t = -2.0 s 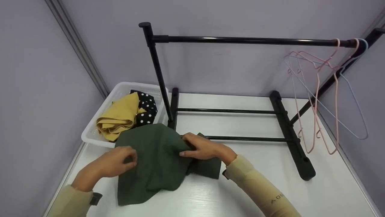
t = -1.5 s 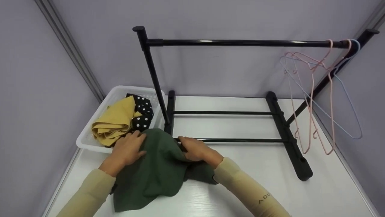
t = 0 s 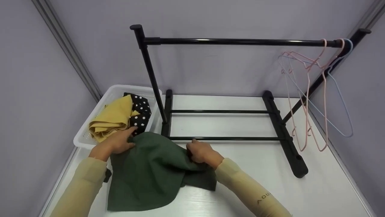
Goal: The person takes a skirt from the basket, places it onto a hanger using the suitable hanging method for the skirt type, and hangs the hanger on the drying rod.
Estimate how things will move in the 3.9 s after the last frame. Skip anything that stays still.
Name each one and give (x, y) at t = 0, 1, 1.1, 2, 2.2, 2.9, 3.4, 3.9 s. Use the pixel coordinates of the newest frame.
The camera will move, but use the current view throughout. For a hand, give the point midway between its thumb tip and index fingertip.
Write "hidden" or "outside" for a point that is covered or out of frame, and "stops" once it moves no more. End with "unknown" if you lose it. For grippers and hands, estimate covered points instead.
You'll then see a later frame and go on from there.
dark green skirt: (153, 169) (162, 154) (161, 155) (166, 153) (168, 150) (175, 159) (186, 148) (196, 141)
left hand: (138, 135) (129, 134) (135, 135) (144, 122) (149, 120) (182, 129) (161, 142) (145, 130)
right hand: (192, 154) (198, 136) (198, 140) (202, 135) (202, 133) (184, 135) (212, 112) (239, 106)

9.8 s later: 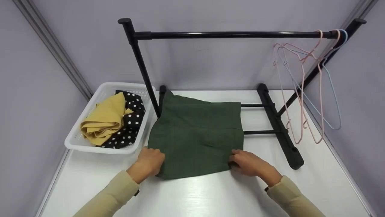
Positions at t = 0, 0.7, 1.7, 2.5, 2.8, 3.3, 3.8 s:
light blue wire hanger: (315, 83) (315, 83) (315, 83) (318, 85) (320, 85) (326, 85) (334, 81)
left hand: (161, 161) (206, 147) (210, 159) (210, 162) stops
right hand: (234, 165) (227, 160) (347, 95) (335, 94) (338, 93) (344, 94) (352, 93)

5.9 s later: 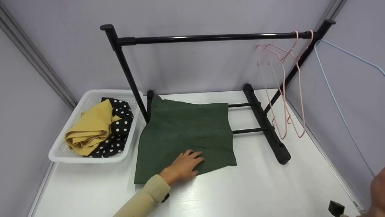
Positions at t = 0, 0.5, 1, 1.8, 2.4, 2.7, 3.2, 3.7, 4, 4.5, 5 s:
dark green skirt: (185, 136) (185, 136) (185, 136) (185, 136) (185, 136) (185, 136) (185, 136) (185, 136) (185, 137) (180, 134) (174, 133)
light blue wire hanger: hidden (324, 103) (275, 108) (250, 113) (249, 118) (252, 119) (249, 121) (248, 122) (248, 121) (248, 122) (245, 122)

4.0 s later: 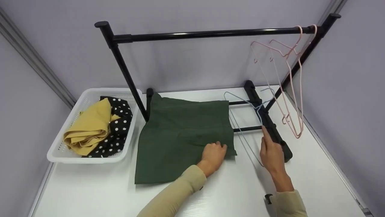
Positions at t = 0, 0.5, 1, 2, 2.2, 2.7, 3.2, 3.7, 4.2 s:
dark green skirt: (185, 136) (180, 133) (173, 132) (193, 132) (193, 133) (194, 133) (193, 132) (197, 133) (200, 136)
light blue wire hanger: (249, 119) (249, 120) (246, 120) (231, 117) (230, 118) (233, 117) (232, 117) (228, 119) (227, 119)
left hand: (221, 150) (207, 131) (196, 119) (238, 141) (240, 151) (227, 157) (217, 157) (230, 149) (224, 144)
right hand: (262, 131) (263, 131) (259, 131) (241, 131) (240, 131) (242, 132) (242, 132) (237, 134) (236, 133)

